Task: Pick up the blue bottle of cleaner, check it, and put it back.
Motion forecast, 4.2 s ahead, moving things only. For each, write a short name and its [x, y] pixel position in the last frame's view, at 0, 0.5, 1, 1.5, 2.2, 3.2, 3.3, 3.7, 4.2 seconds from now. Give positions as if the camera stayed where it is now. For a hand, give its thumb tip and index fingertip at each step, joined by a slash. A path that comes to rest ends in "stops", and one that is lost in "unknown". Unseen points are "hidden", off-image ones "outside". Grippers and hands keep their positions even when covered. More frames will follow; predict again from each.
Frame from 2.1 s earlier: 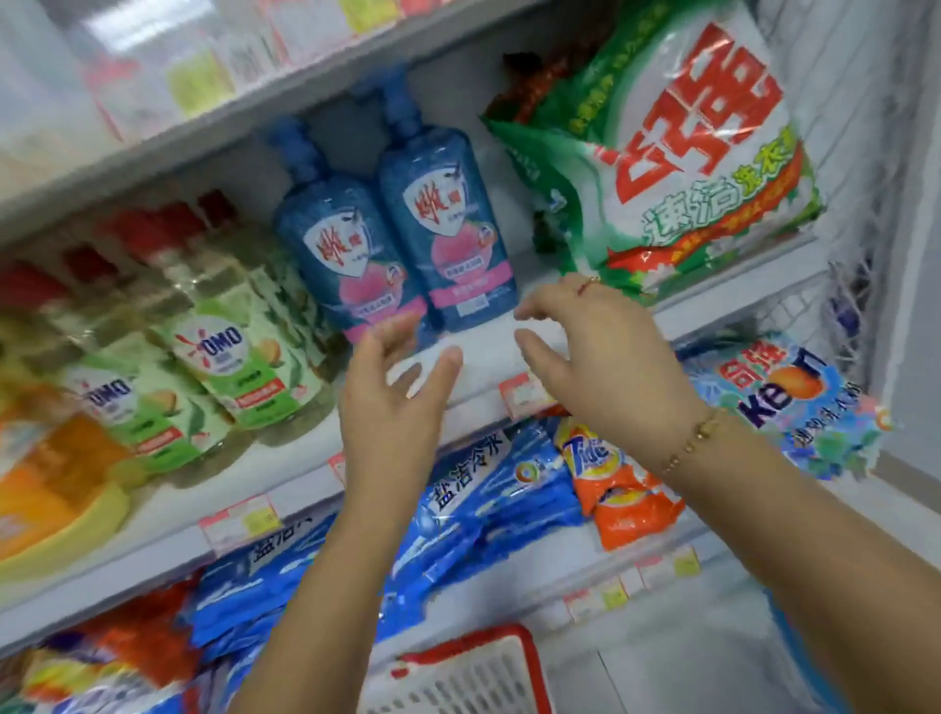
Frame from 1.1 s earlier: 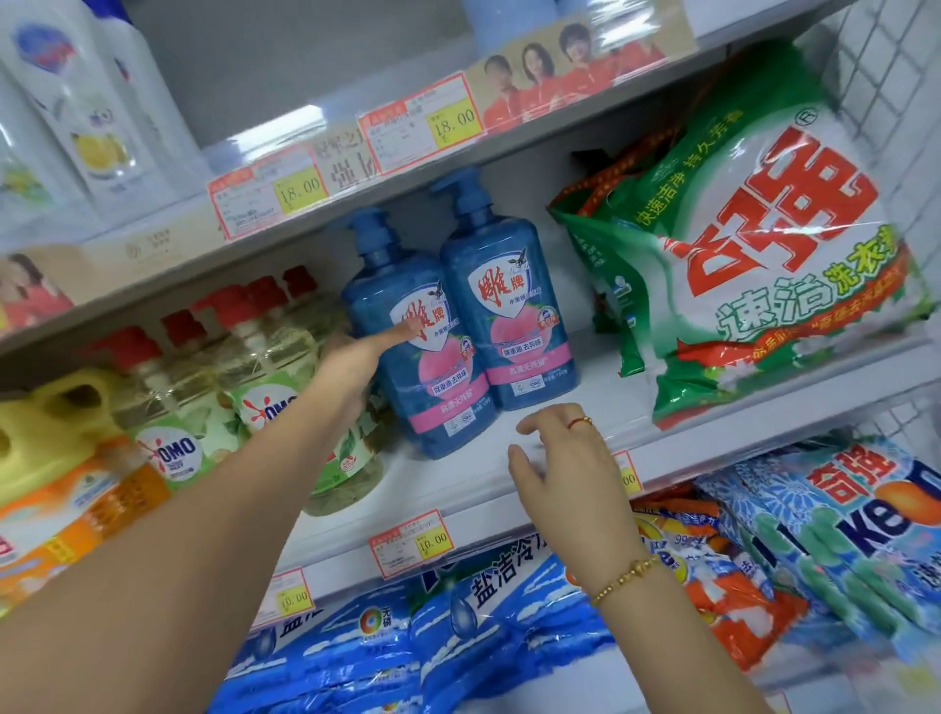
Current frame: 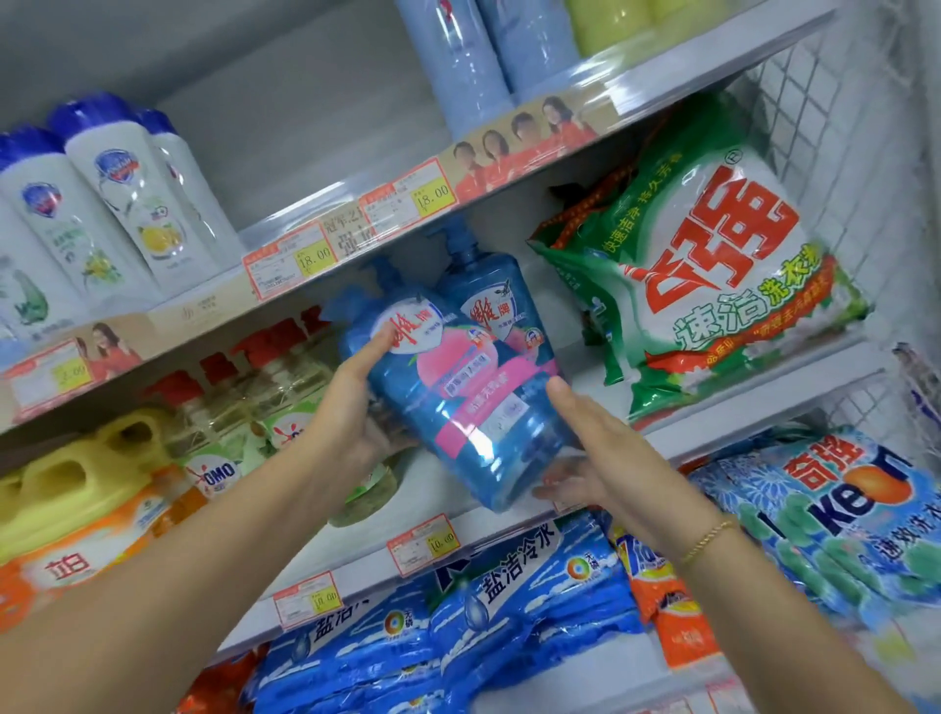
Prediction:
blue pump bottle with pink label: [459, 395] [427, 684] outside [19, 669] outside outside outside outside outside
left hand: [408, 330]/[422, 355] outside/[404, 583] outside/[209, 600] outside/[152, 575] outside/[50, 553] outside/[49, 616] [17, 593]/[102, 606] [622, 639]/[579, 523] outside
right hand: [547, 390]/[531, 398] outside/[511, 596] outside/[382, 642] [262, 588]/[195, 644] outside/[131, 548] [132, 661]/[112, 713] [183, 690]/[184, 711] [768, 592]/[725, 566] outside

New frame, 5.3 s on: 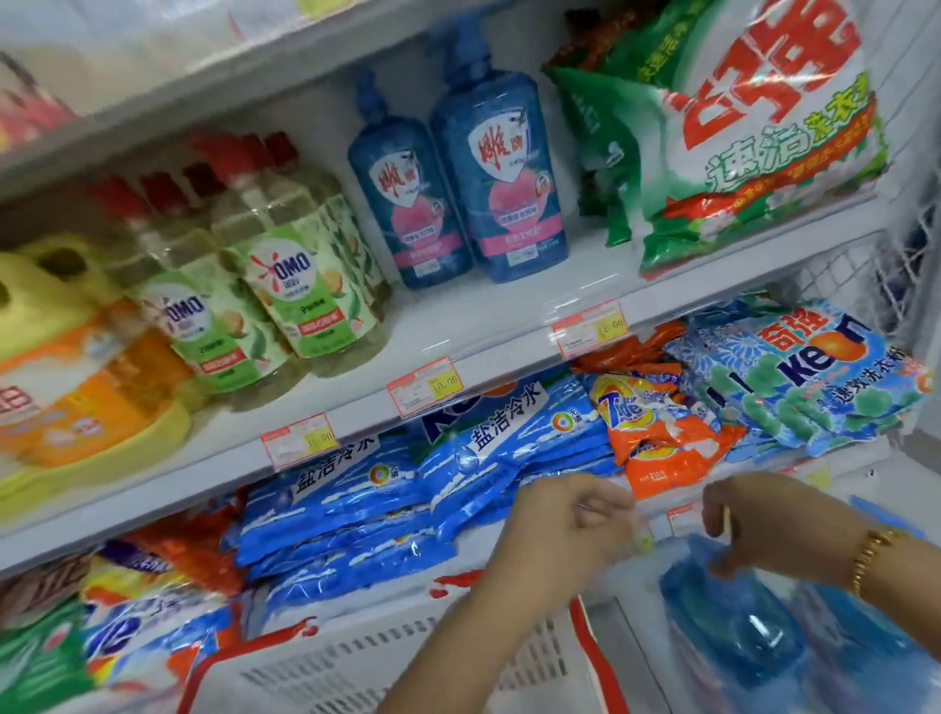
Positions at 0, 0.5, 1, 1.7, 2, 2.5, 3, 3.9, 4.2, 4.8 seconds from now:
blue pump bottle with pink label: [500, 174] [500, 174] [488, 187] [468, 278] [410, 419] [351, 445] [193, 438] [162, 419] [243, 411] [123, 496]
left hand: [629, 521]/[637, 506] [498, 181]/[474, 182] [501, 204]/[472, 189] [463, 263]/[467, 258] [451, 562]/[415, 430] [384, 582]/[346, 442] [138, 476]/[247, 382] [63, 398]/[185, 372] [91, 408]/[208, 377] outside/[181, 344]
right hand: [691, 561]/[704, 535] [570, 271]/[588, 295] [573, 274]/[572, 257] [582, 328]/[575, 276] [496, 588]/[491, 431] [426, 609]/[414, 448] [369, 502]/[325, 455] [285, 549]/[294, 376] [372, 494]/[403, 348] [402, 432]/[290, 484]

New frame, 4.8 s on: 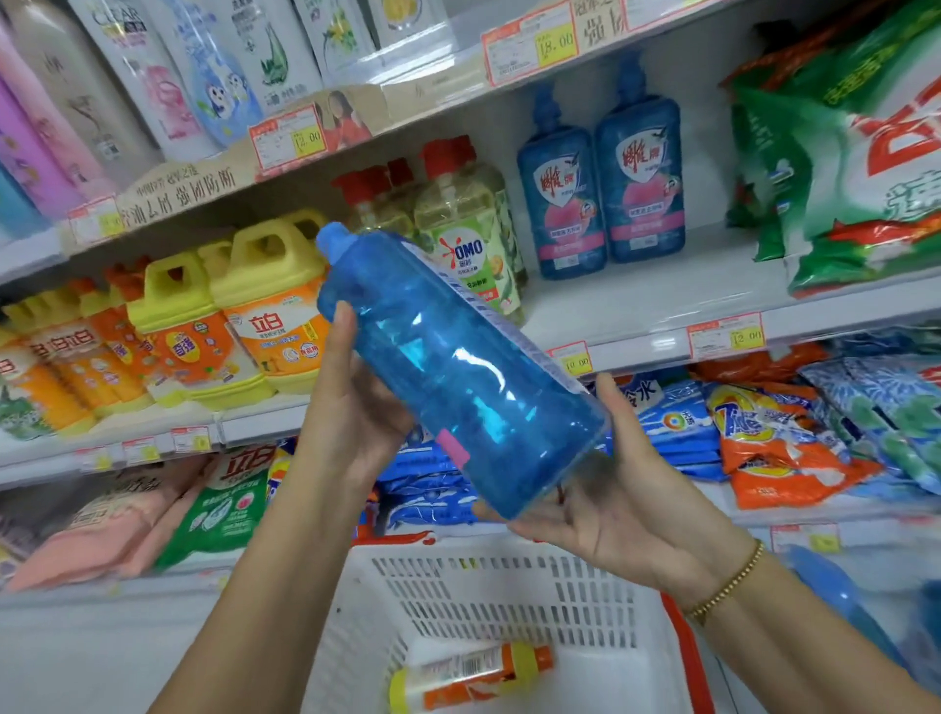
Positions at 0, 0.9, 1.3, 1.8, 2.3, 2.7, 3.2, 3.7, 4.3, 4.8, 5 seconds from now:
blue pump bottle with pink label: [459, 375] outside outside outside outside hidden hidden hidden hidden hidden hidden
blue pump bottle with pink label: [562, 200] [562, 200] [562, 200] [562, 200] [562, 200] [562, 200] [576, 199] [586, 214] [671, 182] [570, 240] [527, 255]
left hand: [362, 304]/[428, 299] outside/[857, 373] outside outside [861, 462]/[796, 481] [598, 238]/[574, 237] [593, 203]/[545, 203] [599, 231]/[548, 210] [665, 264]/[615, 186] [599, 272]/[514, 218] [534, 246]/[476, 231]
right hand: [595, 377]/[491, 405] outside/[893, 484] outside outside [805, 365]/[836, 387] [686, 263]/[702, 285] [697, 257]/[705, 293] [660, 243]/[705, 198] [645, 259]/[707, 174] [594, 347]/[627, 230] [581, 389]/[581, 298]

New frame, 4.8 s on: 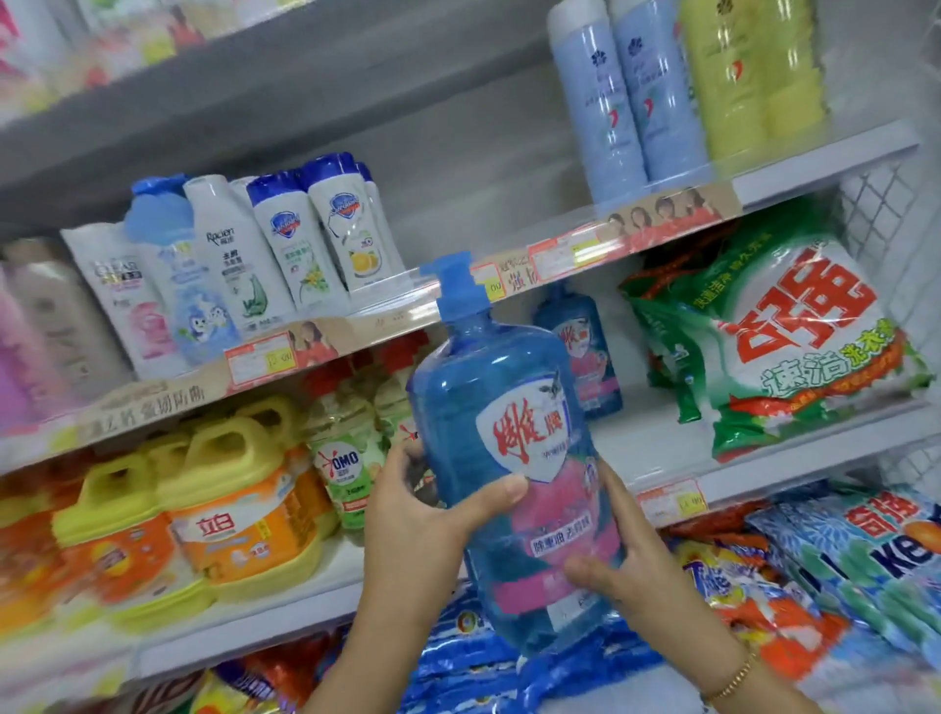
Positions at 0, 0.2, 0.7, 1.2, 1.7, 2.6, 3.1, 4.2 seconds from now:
blue pump bottle with pink label: [518, 483] [486, 487] [416, 461] [394, 455] [405, 497] [400, 538] [540, 492] [514, 380]
left hand: [547, 500]/[468, 440] [488, 473]/[435, 443] [342, 472]/[415, 398] [370, 433]/[374, 411] [333, 477]/[380, 408] [329, 422]/[377, 436] [480, 421]/[510, 436] [522, 352]/[465, 378]
right hand: [553, 572]/[565, 440] [546, 622]/[535, 500] [537, 472]/[455, 512] [524, 507]/[504, 440] [562, 493]/[487, 504] [503, 484]/[435, 497] [626, 568]/[593, 467] [611, 447]/[619, 457]

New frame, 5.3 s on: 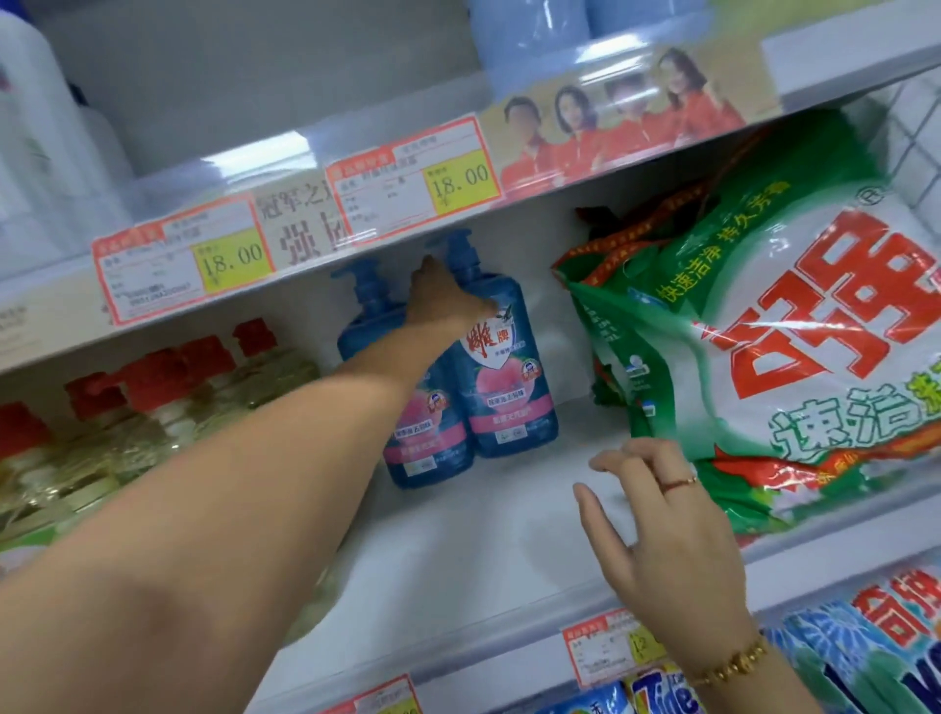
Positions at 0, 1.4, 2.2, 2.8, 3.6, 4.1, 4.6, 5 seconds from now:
blue pump bottle with pink label: [497, 361] outside hidden hidden hidden hidden hidden hidden
left hand: [497, 306]/[448, 274] outside/[347, 610] unknown
right hand: [580, 484]/[591, 466] outside/[613, 665] unknown

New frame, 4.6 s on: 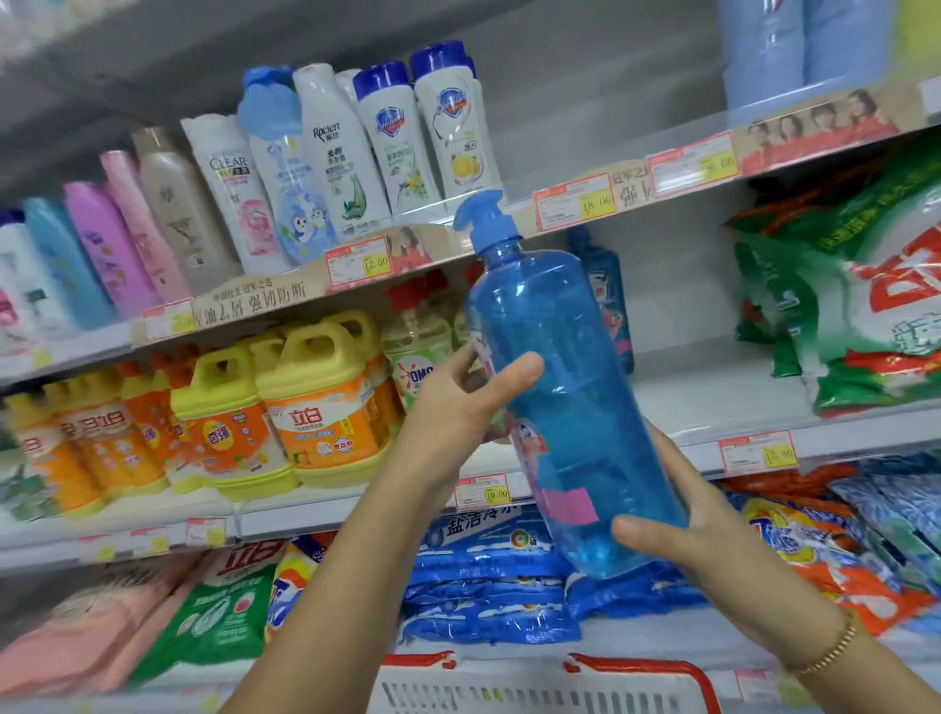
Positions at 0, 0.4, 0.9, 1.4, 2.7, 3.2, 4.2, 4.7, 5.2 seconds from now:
blue pump bottle with pink label: outside outside outside hidden hidden hidden outside [867, 525] [718, 306]
blue pump bottle with pink label: [606, 306] [606, 306] [606, 306] [606, 306] [586, 308] stops
blue pump bottle with pink label: [570, 409] [591, 437] [731, 444] [770, 322] [660, 288] [663, 281] stops
left hand: [540, 362]/[526, 341] [504, 405]/[535, 379] [639, 382]/[643, 398] [719, 301]/[695, 310] [613, 349]/[572, 344] [645, 360]/[625, 354] outside outside/[792, 502] [688, 394]/[644, 280]
right hand: [626, 544]/[612, 401] [698, 456]/[568, 491] [801, 399]/[667, 447] [800, 342]/[795, 335] [672, 326]/[695, 330] [684, 352]/[699, 351] outside [829, 428]/[886, 394] [755, 248]/[796, 241]

